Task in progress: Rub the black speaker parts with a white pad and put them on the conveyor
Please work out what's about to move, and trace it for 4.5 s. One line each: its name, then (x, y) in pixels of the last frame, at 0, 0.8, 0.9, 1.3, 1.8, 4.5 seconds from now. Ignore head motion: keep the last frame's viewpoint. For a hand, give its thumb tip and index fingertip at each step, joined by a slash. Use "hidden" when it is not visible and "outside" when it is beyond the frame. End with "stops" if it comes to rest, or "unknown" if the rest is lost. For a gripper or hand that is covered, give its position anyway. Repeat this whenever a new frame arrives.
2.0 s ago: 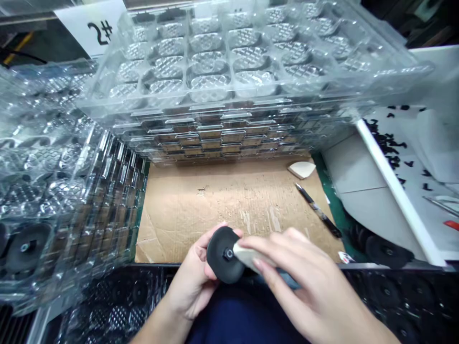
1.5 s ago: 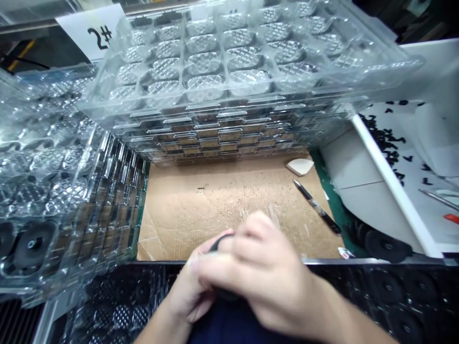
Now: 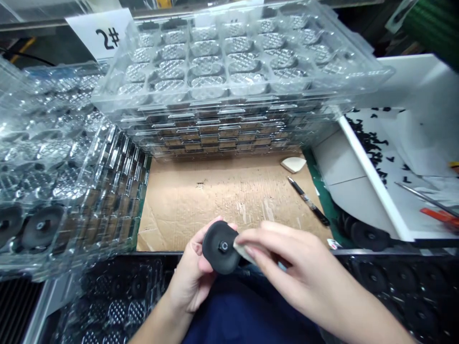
black speaker disc: (222, 247) (226, 249) (230, 255) (216, 268) (196, 236) hidden
white wedge-shaped pad: (245, 251) (262, 223) (244, 224) (190, 246) (232, 219) hidden
left hand: (206, 264)/(218, 221) (211, 258)/(228, 224) (215, 264)/(233, 234) (207, 259)/(227, 238) (184, 255)/(190, 212) unknown
right hand: (247, 249)/(232, 247) (262, 225)/(254, 215) (262, 234)/(245, 221) (219, 256)/(196, 254) (235, 215)/(226, 210) (213, 241)/(195, 248)

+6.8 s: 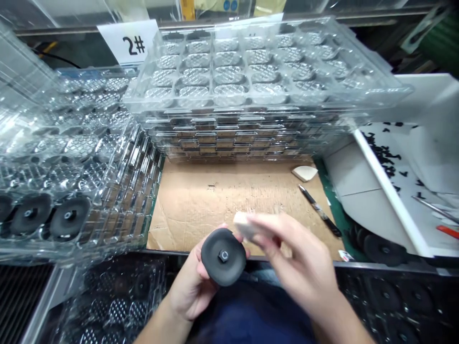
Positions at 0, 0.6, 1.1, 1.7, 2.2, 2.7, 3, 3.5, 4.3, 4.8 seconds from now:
black speaker disc: (223, 257) (218, 251) (215, 247) (212, 236) (215, 250) (234, 257) (247, 278) (235, 217) (351, 80) (351, 80)
white wedge-shaped pad: (247, 226) (238, 217) (231, 210) (203, 242) (257, 229) (237, 227) stops
right hand: (251, 237)/(237, 223) (216, 257)/(201, 255) (235, 218)/(220, 215) (222, 255)/(203, 244) (258, 229)/(249, 223) (253, 250)/(244, 234) (271, 290)/(261, 267) (287, 235)/(271, 246) (271, 229)/(271, 234) (366, 187)/(351, 168)

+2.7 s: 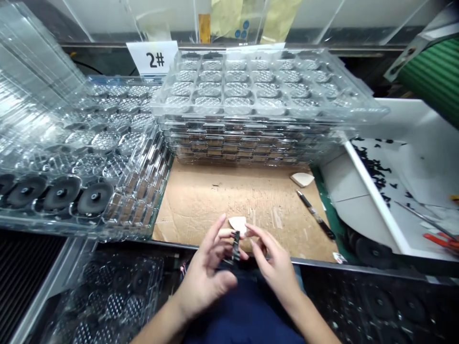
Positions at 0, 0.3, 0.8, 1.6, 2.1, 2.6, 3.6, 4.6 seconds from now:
black speaker disc: (236, 247) (247, 263) (239, 210) (343, 100) stops
black speaker disc: hidden hidden outside outside outside outside (242, 258) (208, 235)
left hand: (229, 272)/(223, 218) (249, 288)/(233, 228) (238, 210)/(232, 216) (331, 100)/(347, 82) (206, 220)/(212, 209) (206, 220)/(214, 210) (244, 271)/(262, 249) (198, 239)/(205, 214)
right hand: (253, 242)/(246, 227) (268, 273)/(261, 250) (285, 230)/(270, 242) (270, 228)/(270, 234) (353, 187)/(340, 171) outside (250, 238)/(230, 236) (234, 228)/(229, 222)

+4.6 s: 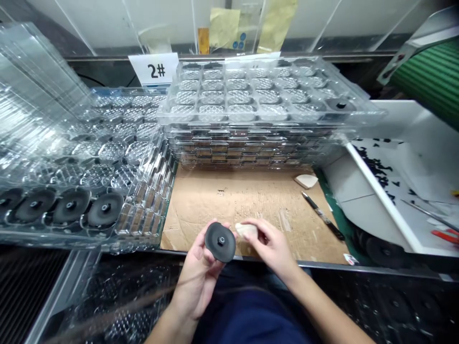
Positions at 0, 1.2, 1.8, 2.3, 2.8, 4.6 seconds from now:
white wedge-shaped pad: (247, 231) (245, 266) (255, 240) (255, 234) (221, 242) (226, 250)
black speaker disc: (220, 242) (256, 289) (249, 254) (248, 256) (242, 268) (252, 286)
left hand: (212, 247)/(214, 220) (269, 266)/(274, 271) (238, 249)/(254, 237) (252, 262)/(258, 240) (239, 260)/(238, 229) (256, 266)/(251, 248)
right hand: (244, 234)/(239, 227) (273, 263)/(246, 268) (262, 249)/(253, 232) (268, 237)/(243, 238) (255, 236)/(233, 238) (265, 244)/(238, 241)

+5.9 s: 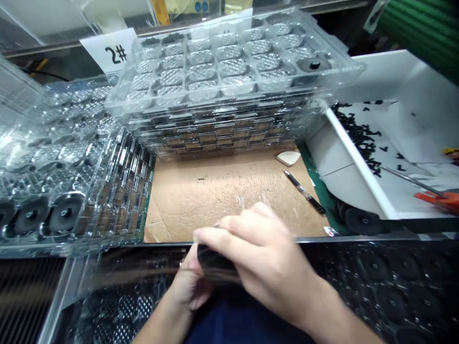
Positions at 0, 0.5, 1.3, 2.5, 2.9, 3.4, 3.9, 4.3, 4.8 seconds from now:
white wedge-shaped pad: hidden (260, 257) (208, 254) (213, 238) (220, 270) (244, 246) (202, 275) (175, 250) (230, 195)
black speaker disc: (216, 263) (210, 235) (220, 237) (206, 249) (207, 239) (210, 244) (202, 254) (200, 256) (198, 218)
left hand: (203, 251)/(224, 221) (193, 238)/(209, 212) (216, 249)/(222, 219) (190, 270)/(209, 224) (194, 263)/(202, 216) (197, 268)/(205, 220) (193, 269)/(203, 225) (180, 263)/(201, 223) (180, 223)/(201, 201)
right hand: (228, 234)/(206, 230) (261, 245)/(250, 237) (229, 258)/(208, 247) (232, 244)/(208, 236) (230, 273)/(211, 262) (256, 250)/(241, 227) (215, 271)/(195, 270) (208, 240)/(188, 244) (231, 202)/(223, 193)

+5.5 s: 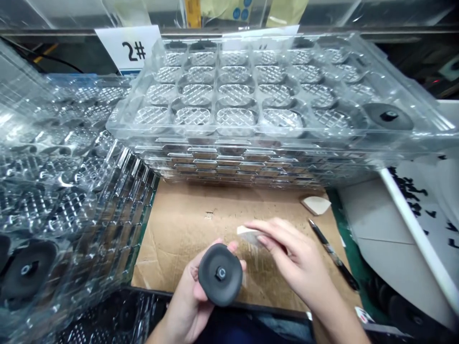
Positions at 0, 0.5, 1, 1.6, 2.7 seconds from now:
white wedge-shaped pad: (249, 235) (216, 319) outside (257, 301) (274, 334)
black speaker disc: (220, 274) (225, 291) (218, 336) outside outside
left hand: (206, 288)/(220, 243) (211, 308)/(221, 261) outside/(213, 285) outside/(227, 341) outside/(221, 318)
right hand: (259, 238)/(242, 233) (255, 323)/(237, 299) outside (270, 311)/(255, 289) outside

